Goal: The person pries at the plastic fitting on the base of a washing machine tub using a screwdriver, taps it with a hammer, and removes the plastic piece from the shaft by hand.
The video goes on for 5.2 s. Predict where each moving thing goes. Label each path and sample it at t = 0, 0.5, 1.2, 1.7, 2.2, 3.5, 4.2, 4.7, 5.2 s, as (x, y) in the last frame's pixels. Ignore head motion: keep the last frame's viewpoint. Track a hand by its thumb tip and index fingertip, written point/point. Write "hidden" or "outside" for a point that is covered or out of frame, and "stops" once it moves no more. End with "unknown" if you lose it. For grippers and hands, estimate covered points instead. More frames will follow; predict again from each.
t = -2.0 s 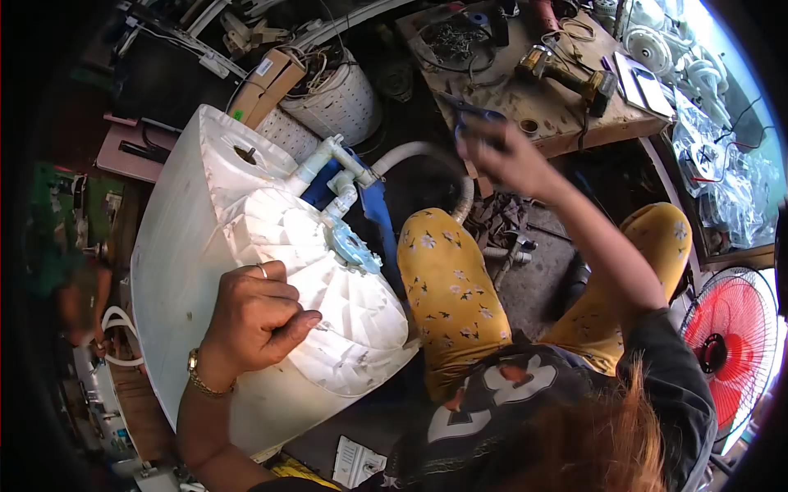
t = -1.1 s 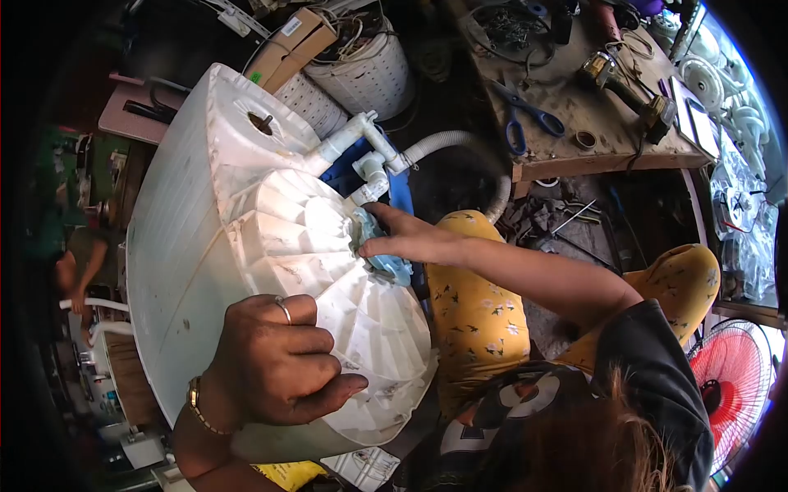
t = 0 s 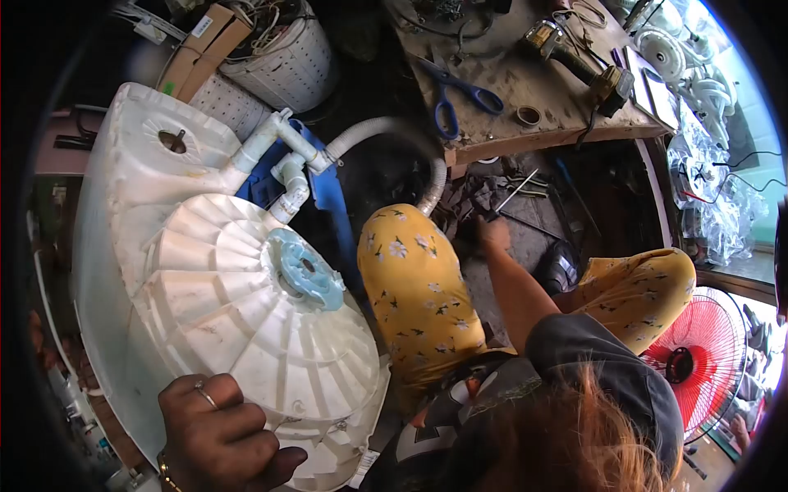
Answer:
long screwdriver with black and blue handle: (499, 209) (514, 307) (425, 407) (412, 427) (412, 416) (534, 227) (534, 227) (532, 198) (540, 205)
light blue round plastic fitting: (307, 269) (307, 269) (307, 269) (307, 269) (307, 269) (312, 275) (311, 286) stops
left hand: (288, 461)/(247, 452) (288, 437)/(243, 451) (278, 431)/(241, 444) (278, 436)/(240, 450) (278, 421)/(245, 443) (284, 424)/(246, 443) (284, 450)/(248, 457) (297, 462)/(251, 462) (302, 450)/(257, 465)
right hand: (478, 213)/(497, 222) (535, 336)/(541, 301) (457, 412)/(454, 381) (436, 422)/(430, 377) (447, 413)/(426, 382) (268, 254)/(279, 268) (275, 267)/(304, 251) (497, 181)/(502, 172) (536, 220)/(551, 210)

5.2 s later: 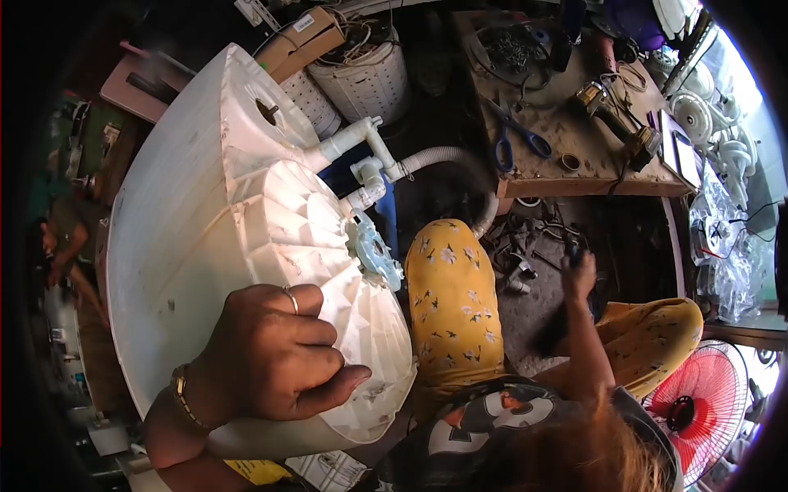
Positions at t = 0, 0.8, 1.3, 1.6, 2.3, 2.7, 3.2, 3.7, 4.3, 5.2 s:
long screwdriver with black and blue handle: (571, 246) (250, 212) (362, 216) (426, 267) (490, 404) (446, 389) (456, 376) (649, 237) hidden (469, 369)
left hand: (355, 370)/(302, 377) (344, 367)/(302, 372) (348, 365)/(305, 371) (339, 363)/(296, 368) (353, 359)/(307, 362) (353, 359)/(305, 361) (357, 345)/(306, 351) (363, 341)/(308, 348) (361, 341)/(304, 349) (343, 338)/(300, 347)
right hand: (566, 258)/(580, 252) (208, 194)/(211, 142) (270, 176)/(295, 197) (375, 209)/(380, 227) outside (468, 477)/(446, 448) (459, 447)/(453, 402) unknown

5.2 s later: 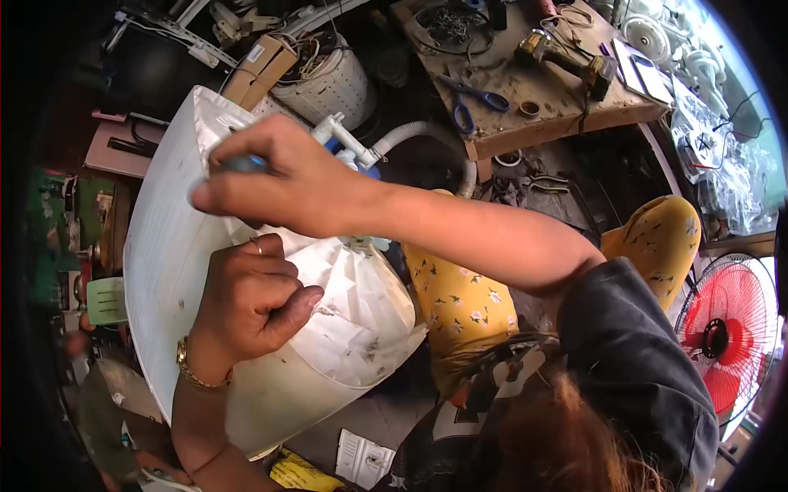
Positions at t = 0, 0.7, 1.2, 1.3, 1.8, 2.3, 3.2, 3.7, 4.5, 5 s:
long screwdriver with black and blue handle: (256, 178) (408, 210) (511, 203) (533, 199) (481, 172) (481, 172) (518, 193) (369, 77) (447, 154) (172, 160)
left hand: (314, 295)/(278, 308) (318, 318)/(285, 325) (324, 333)/(281, 327) (322, 338)/(278, 325) (322, 345)/(281, 327) (294, 372)/(279, 344) (330, 338)/(281, 338) (330, 333)/(281, 337) (313, 329)/(274, 334) (322, 319)/(283, 325)
right hand: (256, 194)/(294, 194) (338, 156)/(332, 195) (492, 195)/(495, 182) (487, 210)/(493, 188) (343, 235)/(355, 200) (345, 231)/(348, 203) (499, 199)/(489, 182) outside (509, 91)/(488, 121) (183, 152)/(240, 201)

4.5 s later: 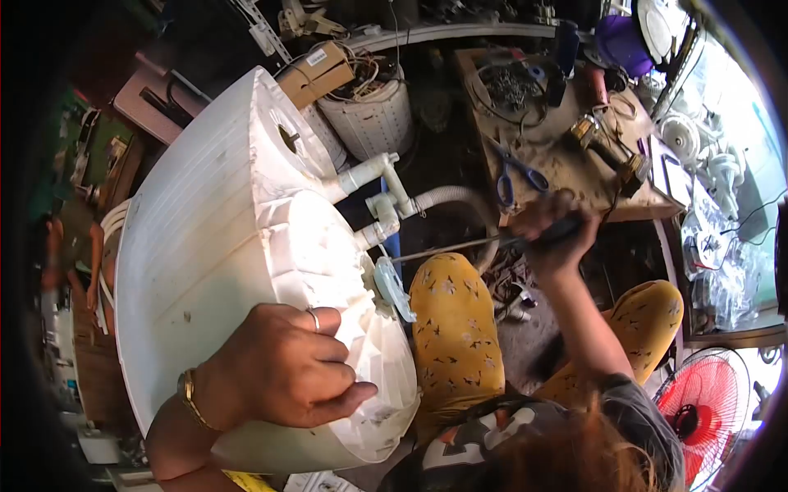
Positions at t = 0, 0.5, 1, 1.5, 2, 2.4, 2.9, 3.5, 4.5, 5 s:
long screwdriver with black and blue handle: (507, 239) (389, 243) (448, 298) (394, 306) (405, 273) (503, 217) (526, 391) (442, 364) (409, 380) (468, 168)
left hand: (363, 387)/(319, 385) (373, 379)/(330, 377) (379, 382)/(339, 381) (368, 385)/(327, 383) (372, 401)/(325, 397) (368, 402)/(325, 397) (369, 394)/(328, 394) (370, 393)/(331, 391) (361, 361)/(322, 369) (358, 357)/(326, 360)
right hand: (581, 200)/(553, 220) (330, 197)/(366, 270) (452, 335)/(446, 331) (364, 335)/(385, 323) (406, 278)/(423, 303) (638, 148)/(574, 205) outside/(611, 487) (461, 474)/(455, 432) (474, 454)/(463, 413) (645, 92)/(549, 182)

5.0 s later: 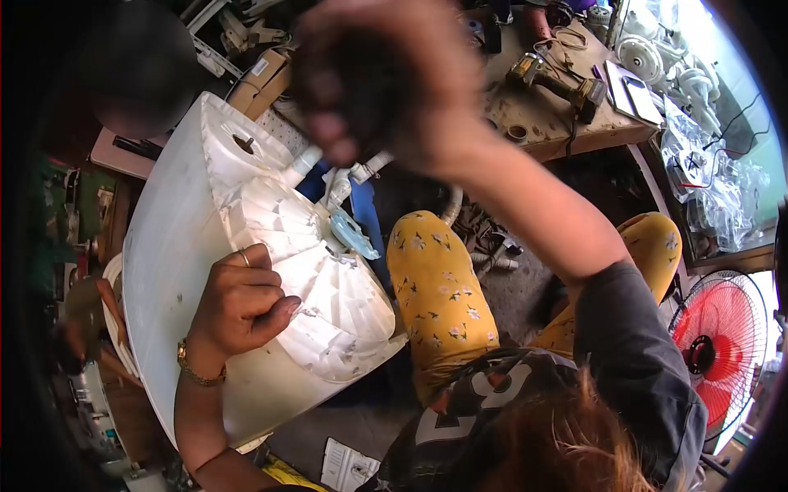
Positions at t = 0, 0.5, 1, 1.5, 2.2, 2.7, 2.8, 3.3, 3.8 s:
long screwdriver with black and blue handle: (347, 123) (352, 188) (346, 213) (264, 187) (504, 249) (502, 236) stops
light blue round plastic fitting: (353, 234) (353, 234) (353, 234) (353, 234) (353, 234) (353, 234) (353, 234) (333, 218) (339, 227)
left hand: (293, 305)/(267, 311) (291, 302)/(263, 307) (301, 315)/(277, 317) (287, 323)/(261, 319) (267, 344)/(256, 316) (280, 325)/(254, 320) (280, 323)/(254, 321) (281, 322)/(261, 302) (280, 329)/(255, 302)
right hand: outside/(326, 105) (249, 201)/(262, 202) (321, 209)/(340, 236) (264, 145)/(281, 175) (472, 236)/(477, 227) (459, 231)/(460, 216) (426, 224)/(429, 200) (349, 271)/(319, 208) (352, 267)/(325, 218)

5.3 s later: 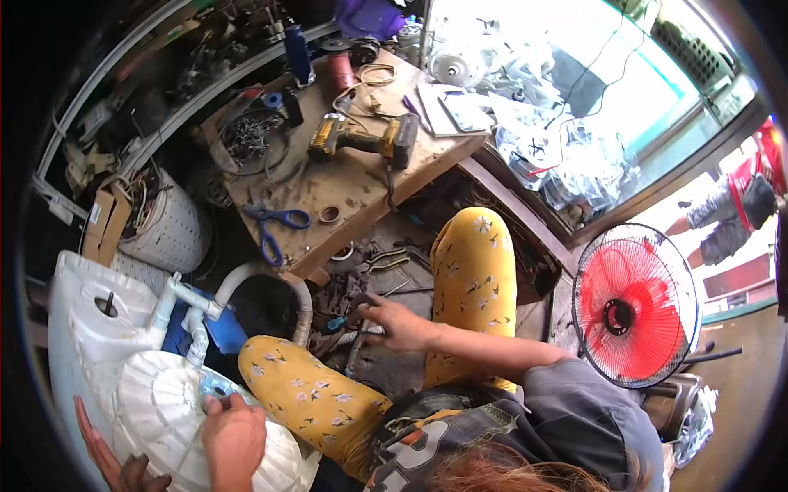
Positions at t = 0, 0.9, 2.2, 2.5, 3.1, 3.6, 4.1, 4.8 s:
long screwdriver with black and blue handle: (361, 311) (361, 311) (364, 306) (335, 294) (279, 315) (258, 323) (248, 324) (254, 341)
left hand: (249, 426)/(240, 418) outside (331, 396)/(328, 385) (324, 390)/(316, 376) (296, 371)/(273, 351) (289, 305)/(253, 274) (282, 292)/(255, 266) (294, 308)/(266, 275)
right hand: (364, 338)/(353, 319) (363, 357)/(349, 346) (344, 323)/(333, 312) (334, 289)/(321, 260) (300, 280)/(317, 237) (301, 255)/(295, 230) (322, 160)/(320, 137) (370, 327)/(385, 300)

